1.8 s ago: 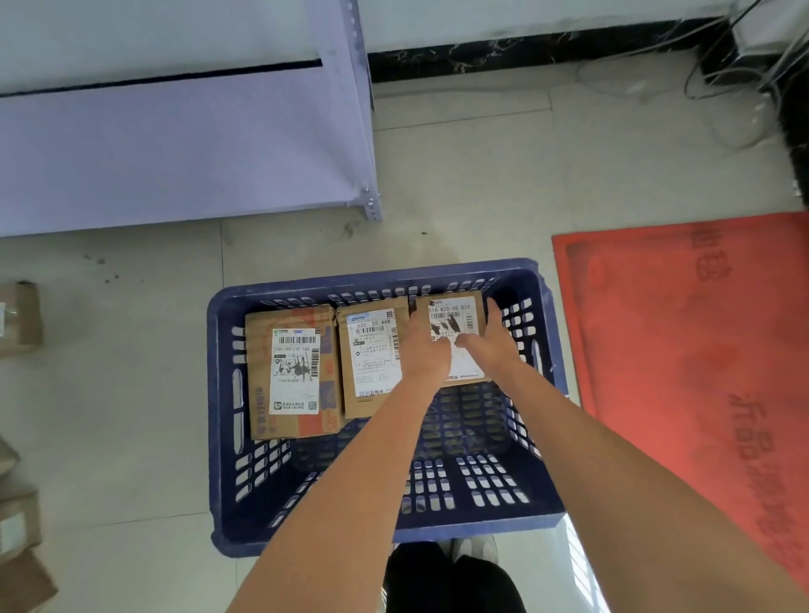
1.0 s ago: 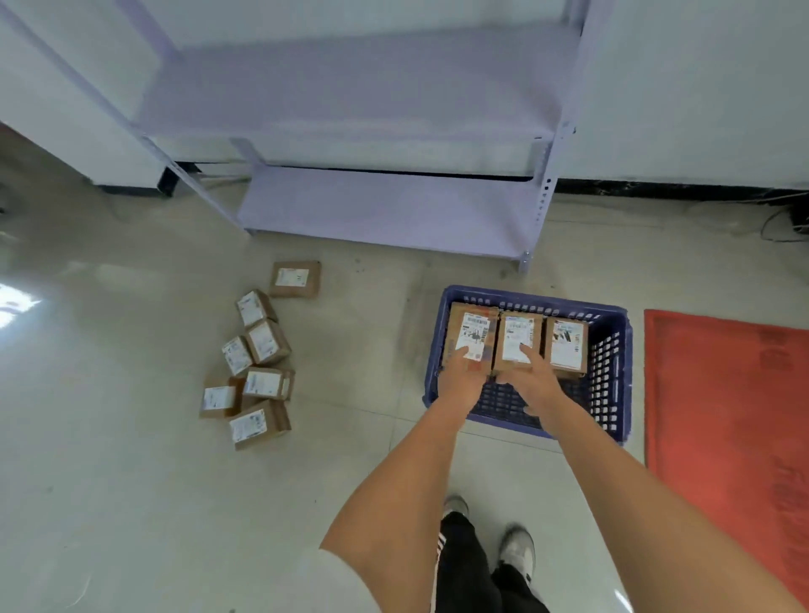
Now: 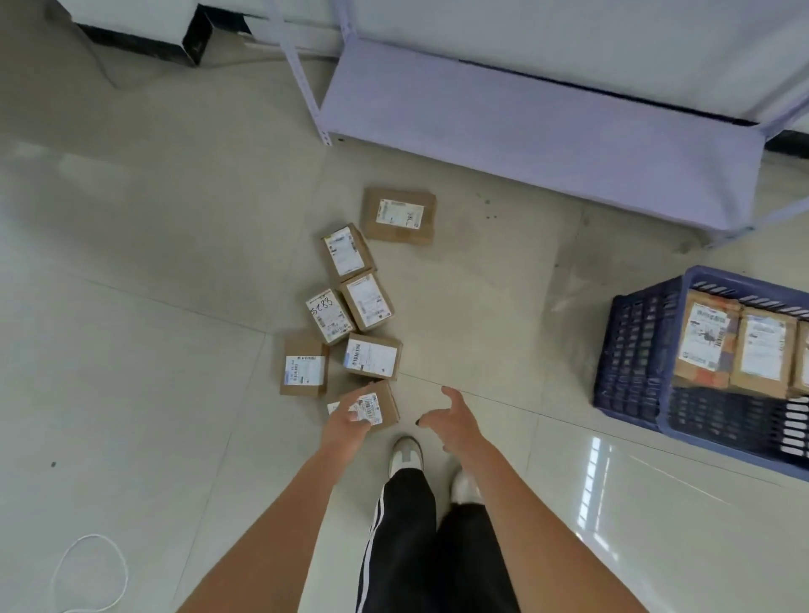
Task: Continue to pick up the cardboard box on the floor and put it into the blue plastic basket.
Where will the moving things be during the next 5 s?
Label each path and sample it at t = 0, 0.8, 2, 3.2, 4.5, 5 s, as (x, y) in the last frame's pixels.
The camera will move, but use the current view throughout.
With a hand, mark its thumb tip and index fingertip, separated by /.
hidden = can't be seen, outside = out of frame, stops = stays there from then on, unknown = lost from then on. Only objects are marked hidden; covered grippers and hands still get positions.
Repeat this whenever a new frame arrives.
cardboard box with densely printed label: (367, 407) (362, 419) outside (778, 422) outside outside
left hand: (364, 424)/(362, 400) (342, 420)/(333, 413) outside (770, 425)/(758, 412) outside (708, 408)/(683, 387)
right hand: (419, 417)/(439, 389) (376, 423)/(385, 407) outside outside outside (747, 409)/(743, 380)

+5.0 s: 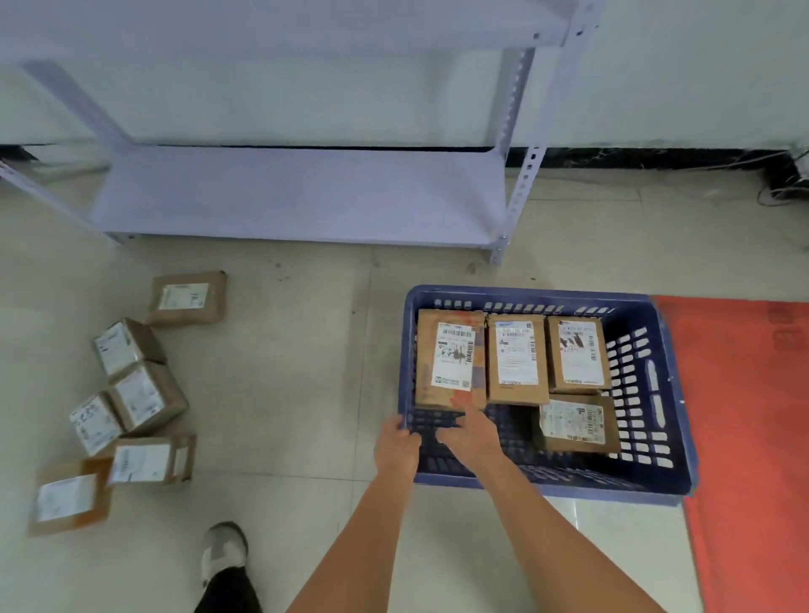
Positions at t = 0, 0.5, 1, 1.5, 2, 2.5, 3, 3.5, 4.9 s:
cardboard box with wide blue-cornered label: (150, 460) (150, 460) (150, 460) (158, 462) (155, 437) (392, 366) (592, 427) (590, 420) (589, 418)
left hand: (413, 439)/(403, 419) (96, 484)/(105, 469) (101, 474)/(106, 460) (132, 466)/(132, 454) (120, 447)/(126, 423) (365, 377)/(356, 348) (575, 444)/(546, 406) (577, 438)/(557, 415) (439, 432)/(429, 406)
right hand: (435, 432)/(446, 397) (128, 454)/(160, 428) (141, 462)/(176, 434) (152, 451)/(182, 424) (164, 426)/(168, 421) (415, 362)/(426, 348) (628, 429)/(624, 418) (615, 424)/(625, 406) (455, 424)/(465, 404)

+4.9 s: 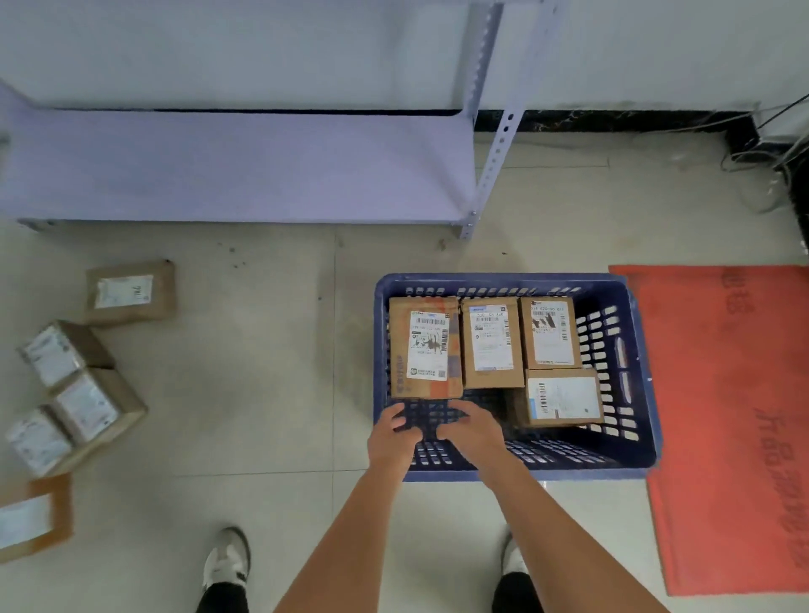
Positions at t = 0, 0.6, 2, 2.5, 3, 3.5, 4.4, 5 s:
cardboard box with purple-dotted white label: (95, 406) (95, 406) (156, 433) (149, 428) (150, 396) (412, 369) (496, 430) (490, 425)
left hand: (417, 435)/(406, 406) (91, 477)/(94, 448) (127, 461)/(118, 442) (125, 450)/(124, 443) (113, 412)/(86, 373) (391, 388)/(366, 346) (464, 439)/(455, 405) (460, 434)/(454, 403)
right hand: (434, 426)/(443, 402) (102, 468)/(142, 426) (143, 451)/(167, 406) (148, 429)/(161, 406) (158, 414)/(178, 382) (447, 387)/(465, 356) (533, 441)/(535, 431) (526, 433)/(528, 425)

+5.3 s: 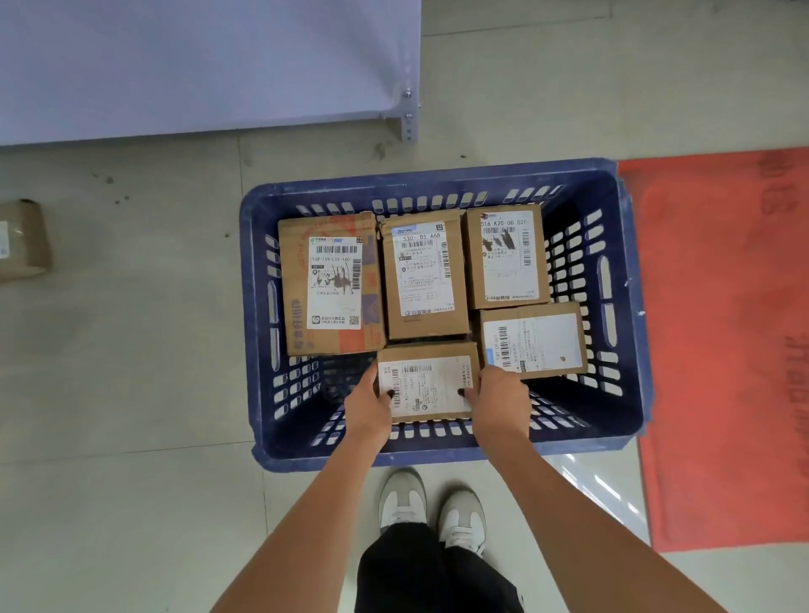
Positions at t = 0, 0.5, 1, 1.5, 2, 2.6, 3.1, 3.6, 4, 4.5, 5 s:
left hand: (383, 393)/(376, 357) (387, 394)/(382, 359) (387, 392)/(393, 359) (399, 394)/(407, 373) (401, 391)/(405, 366) (402, 387)/(407, 375) (420, 398)/(407, 380) (410, 404)/(392, 376) (390, 419)/(386, 401) (369, 407)/(364, 382) (69, 356)/(88, 319)
right hand: (468, 388)/(480, 386) (472, 399)/(468, 384) (476, 403)/(477, 389) (486, 401)/(487, 388) (487, 394)/(474, 382) (479, 374)/(466, 371) (491, 389)/(480, 369) (493, 383)/(486, 371) (491, 392)/(484, 379) (468, 418)/(457, 392) (130, 389)/(167, 331)

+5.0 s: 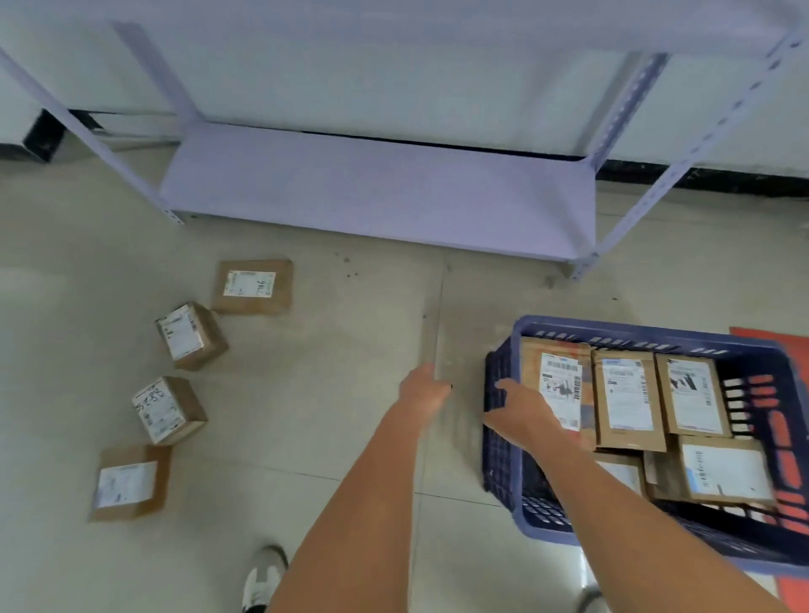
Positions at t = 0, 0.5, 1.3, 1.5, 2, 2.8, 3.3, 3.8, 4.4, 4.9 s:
small cardboard box marked 5288: (168, 409) (168, 409) (164, 409) (170, 406) (209, 397) (482, 379) (620, 463) (569, 486) (544, 470) (537, 469)
left hand: (445, 385)/(434, 363) (189, 441)/(196, 418) (155, 412)/(148, 403) (166, 416)/(161, 404) (190, 411)/(197, 367) (461, 379)/(423, 347) (597, 463)/(577, 431) (552, 495)/(532, 462) (538, 485)/(517, 459) (541, 482)/(526, 457)
right hand: (490, 416)/(494, 383) (223, 436)/(252, 406) (163, 424)/(176, 408) (159, 421)/(185, 398) (182, 420)/(228, 381) (500, 404)/(524, 371) (664, 490)/(663, 451) (602, 502)/(593, 479) (566, 493)/(564, 466) (566, 489)/(560, 473)

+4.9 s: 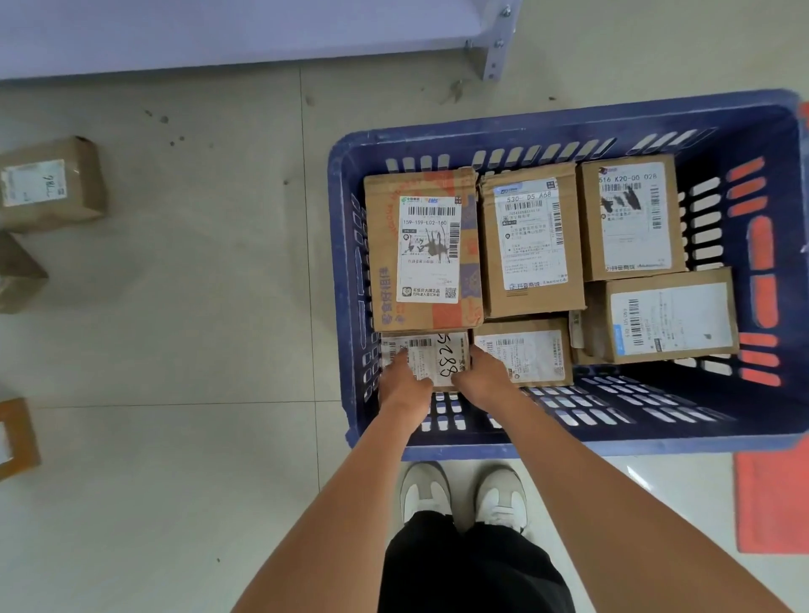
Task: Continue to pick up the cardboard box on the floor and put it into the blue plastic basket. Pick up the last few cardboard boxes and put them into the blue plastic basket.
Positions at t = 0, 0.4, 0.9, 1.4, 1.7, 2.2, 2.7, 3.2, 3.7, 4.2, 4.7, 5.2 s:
small cardboard box marked 5288: (426, 359) (429, 359) (430, 358) (392, 381) (392, 381) (392, 381) (392, 381) (392, 381) (392, 381) (392, 381) hidden hidden
squarish cardboard box with blue-striped label: (16, 437) (16, 437) (16, 437) (16, 437) (16, 437) (16, 437) (16, 437) outside outside (274, 317) (447, 370) (432, 377)
left hand: (422, 376)/(411, 347) (427, 368)/(407, 341) (421, 371)/(405, 343) (343, 367)/(336, 320) (101, 374)/(101, 315) outside outside outside outside (125, 392)/(53, 259) (428, 414)/(382, 341) (423, 392)/(379, 352)
right hand: (459, 379)/(459, 357) (467, 371)/(482, 366) (463, 375)/(475, 370) (379, 382)/(400, 327) (132, 380)/(184, 304) outside outside outside outside (217, 392)/(319, 285) (485, 420)/(524, 352) (458, 407)/(495, 355)

